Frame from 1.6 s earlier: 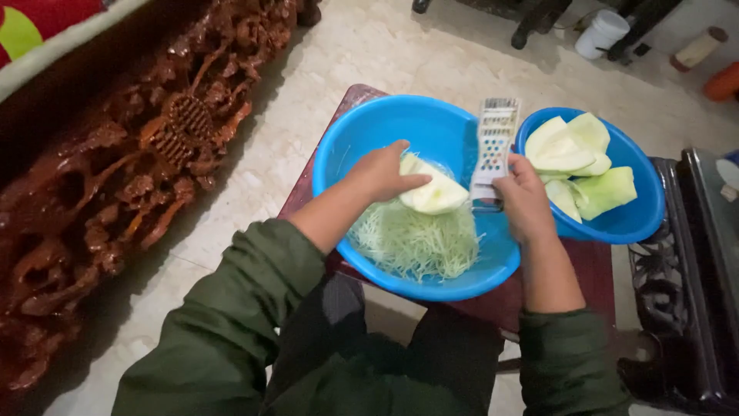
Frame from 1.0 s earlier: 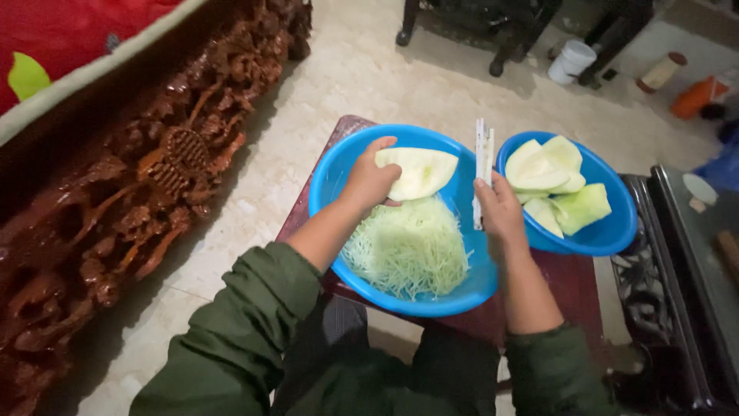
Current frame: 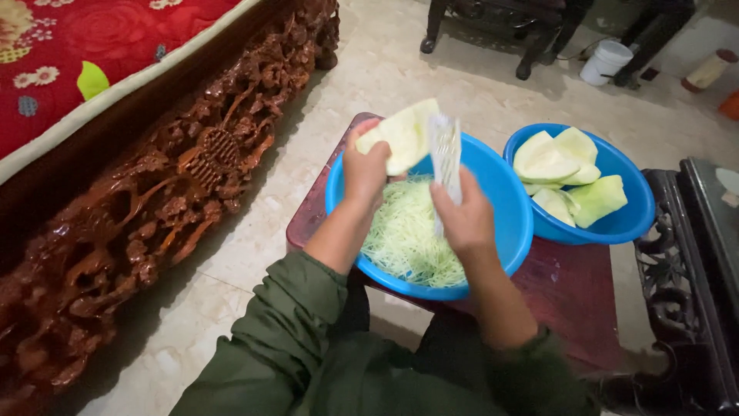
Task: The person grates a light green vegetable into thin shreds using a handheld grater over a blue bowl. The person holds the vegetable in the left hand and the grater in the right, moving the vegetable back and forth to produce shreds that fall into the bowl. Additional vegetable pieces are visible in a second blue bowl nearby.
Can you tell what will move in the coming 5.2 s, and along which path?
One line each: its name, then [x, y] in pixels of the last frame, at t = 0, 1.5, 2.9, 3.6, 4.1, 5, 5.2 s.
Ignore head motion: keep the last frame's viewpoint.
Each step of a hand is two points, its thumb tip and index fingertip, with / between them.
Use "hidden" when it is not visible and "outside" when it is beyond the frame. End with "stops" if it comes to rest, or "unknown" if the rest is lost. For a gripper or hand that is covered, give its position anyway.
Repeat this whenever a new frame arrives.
pale green peeled vegetable piece: [401, 136] [407, 154] [400, 144] [407, 157] [406, 152] [405, 153] [417, 168]
white handheld grater: [445, 171] [456, 162] [437, 175] [460, 140] [453, 144] [455, 141] [465, 173]
left hand: [387, 147]/[377, 120] [397, 160]/[388, 130] [389, 155]/[382, 128] [396, 166]/[386, 137] [395, 161]/[387, 132] [395, 160]/[390, 130] [405, 172]/[402, 144]
right hand: [428, 185]/[450, 163] [438, 185]/[460, 160] [415, 202]/[448, 173] [437, 153]/[463, 136] [431, 164]/[459, 142] [434, 161]/[469, 141] [440, 187]/[473, 171]

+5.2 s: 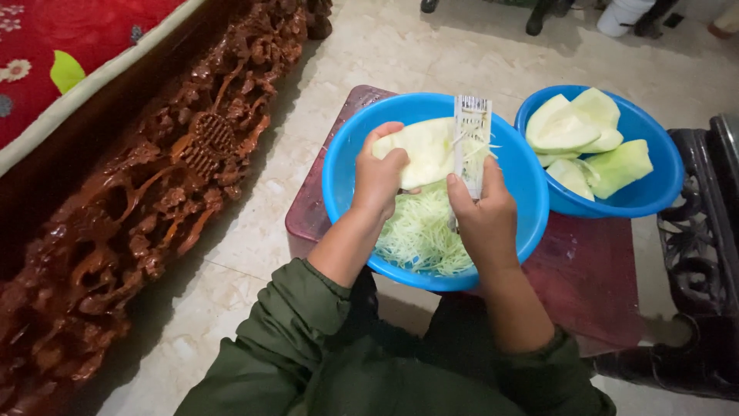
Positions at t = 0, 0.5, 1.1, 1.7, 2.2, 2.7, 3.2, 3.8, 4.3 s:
pale green peeled vegetable piece: [417, 151] [400, 125] [411, 142] [402, 120] [401, 133] [393, 121] [397, 125] [408, 143] [406, 147]
white handheld grater: [470, 156] [450, 173] [467, 120] [453, 145] [453, 154] [441, 180] [442, 176] [461, 139] [457, 129]
left hand: [405, 157]/[399, 125] [384, 138]/[375, 110] [398, 149]/[393, 116] [387, 132]/[378, 98] [389, 143]/[378, 113] [380, 136]/[365, 108] [382, 137]/[371, 106] [388, 150]/[386, 117] [391, 152]/[389, 119]
right hand: [442, 174]/[479, 152] [428, 192]/[465, 169] [442, 140]/[475, 113] [427, 171]/[465, 142] [424, 174]/[456, 148] [425, 197]/[450, 178] [421, 188]/[449, 165] [442, 157]/[468, 130] [434, 148]/[462, 125]

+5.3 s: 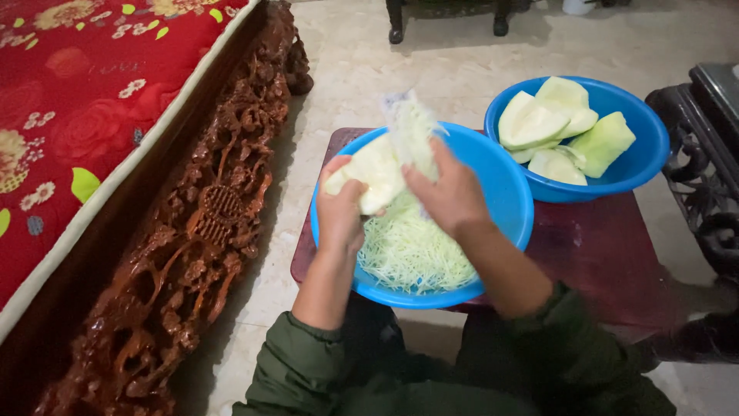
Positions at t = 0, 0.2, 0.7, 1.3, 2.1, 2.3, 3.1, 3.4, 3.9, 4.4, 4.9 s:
pale green peeled vegetable piece: [369, 172] [355, 160] [365, 166] [384, 174] [365, 166] [379, 177] [368, 167] [371, 173] [367, 176] [359, 169] [363, 168]
white handheld grater: [412, 148] [412, 204] [422, 205] [431, 152] [421, 204] [412, 145] [420, 204] [411, 161] [415, 188] [411, 203] [412, 205]
left hand: [363, 184]/[346, 157] [348, 175]/[329, 153] [359, 181]/[342, 157] [367, 185]/[355, 155] [354, 181]/[343, 155] [369, 188]/[359, 158] [359, 183]/[345, 155] [363, 185]/[346, 158] [359, 189]/[341, 162] [348, 186]/[332, 159] [353, 185]/[337, 158]
right hand: [396, 169]/[424, 138] [404, 225]/[430, 198] [419, 221]/[442, 197] [413, 181]/[437, 152] [414, 222]/[439, 195] [394, 164]/[423, 135] [410, 227]/[436, 196] [399, 181]/[421, 158] [398, 206]/[417, 178] [404, 227]/[427, 195] [403, 226]/[426, 198]

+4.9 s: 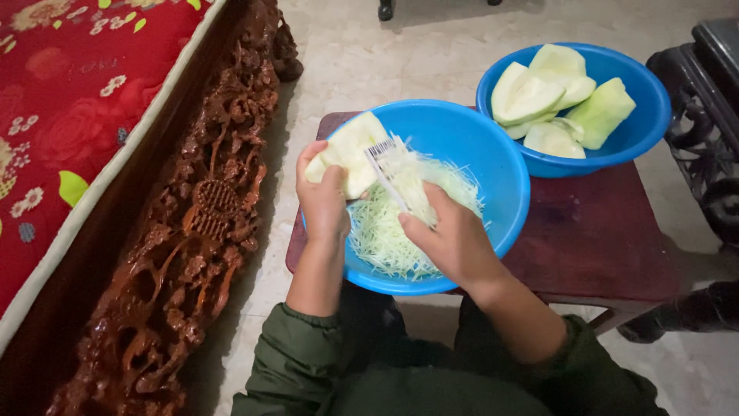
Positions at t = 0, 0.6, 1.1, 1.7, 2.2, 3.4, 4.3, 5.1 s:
pale green peeled vegetable piece: [350, 154] [354, 149] [359, 163] [360, 171] [352, 168] [368, 195] [370, 193] [368, 218]
white handheld grater: [401, 190] [417, 171] [409, 164] [390, 145] [393, 146] [429, 125] [435, 125] [428, 131]
left hand: [341, 172]/[322, 145] [340, 165]/[319, 140] [347, 179]/[328, 152] [355, 179]/[339, 152] [348, 178]/[334, 148] [369, 181]/[374, 167] [370, 179]/[370, 164] [368, 185]/[372, 177]
right hand: [391, 212]/[416, 181] [404, 202]/[427, 171] [405, 184]/[417, 157] [378, 167]/[399, 138] [381, 166]/[404, 138] [437, 162]/[456, 128] [437, 158]/[462, 133] [429, 165]/[453, 143]

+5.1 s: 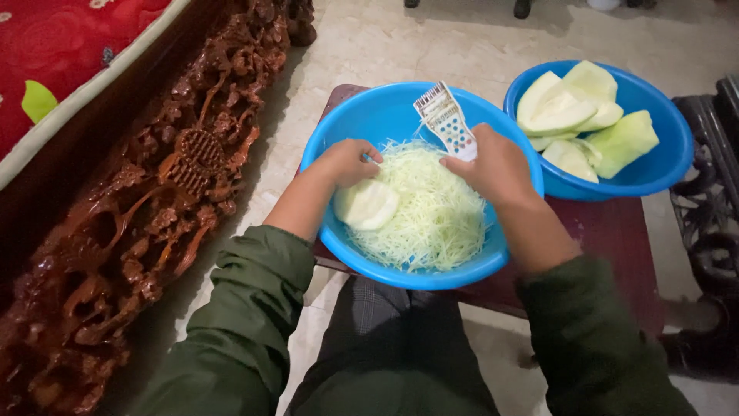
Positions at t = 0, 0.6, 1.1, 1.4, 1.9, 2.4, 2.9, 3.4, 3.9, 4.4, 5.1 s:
pale green peeled vegetable piece: [367, 203] [367, 203] [367, 203] [367, 203] [367, 203] [367, 203] [367, 203] [367, 203] [367, 203] [372, 188] [417, 199]
white handheld grater: [449, 125] [444, 138] [443, 132] [436, 134] [449, 117] [452, 102] [469, 79] [429, 107] [479, 127] [479, 139] [496, 130]
left hand: [373, 169]/[378, 162] [423, 133]/[412, 137] [417, 131]/[419, 114] [417, 123]/[415, 113] [412, 120]/[413, 111] [436, 138]/[439, 123] [368, 63]/[378, 62] [372, 60]/[389, 70] [405, 173]/[396, 160] [377, 186]/[387, 168] [447, 151]/[446, 136]
right hand: [443, 161]/[472, 143] [441, 168]/[466, 148] [441, 166]/[467, 142] [438, 167]/[458, 135] [446, 163]/[468, 121] [435, 162]/[463, 109] [471, 131]/[497, 82] [467, 127]/[453, 112] [476, 151]/[473, 131] [477, 163]/[476, 141] [494, 151]/[489, 132]

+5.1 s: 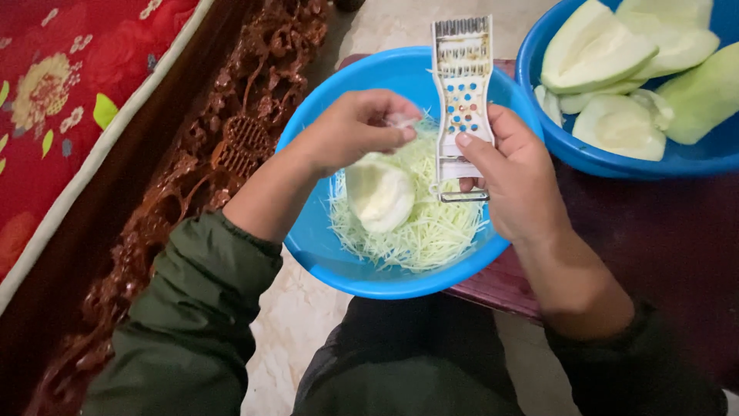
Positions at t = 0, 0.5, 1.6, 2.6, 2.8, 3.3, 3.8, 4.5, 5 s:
pale green peeled vegetable piece: [380, 194] [394, 196] [340, 136] [366, 130] [334, 103] [342, 98] [337, 98] [359, 114] [352, 94]
white handheld grater: [464, 107] [468, 104] [377, 116] [404, 104] [370, 184] [377, 167] [380, 165] [386, 102] [372, 120]
left hand: [412, 136]/[416, 117] [411, 230]/[420, 162] [287, 106]/[318, 108] [312, 105]/[340, 112] [285, 91]/[314, 93] [289, 78]/[315, 84] [284, 84]/[309, 87] [311, 90]/[333, 95] [304, 67]/[322, 73]
right hand: [457, 136]/[461, 109] [456, 135]/[459, 109] [367, 129]/[364, 129] [397, 116]/[391, 120] [361, 197]/[363, 179] [362, 176]/[370, 160] [370, 170]/[374, 161] [377, 112]/[378, 120] [358, 133]/[366, 129]

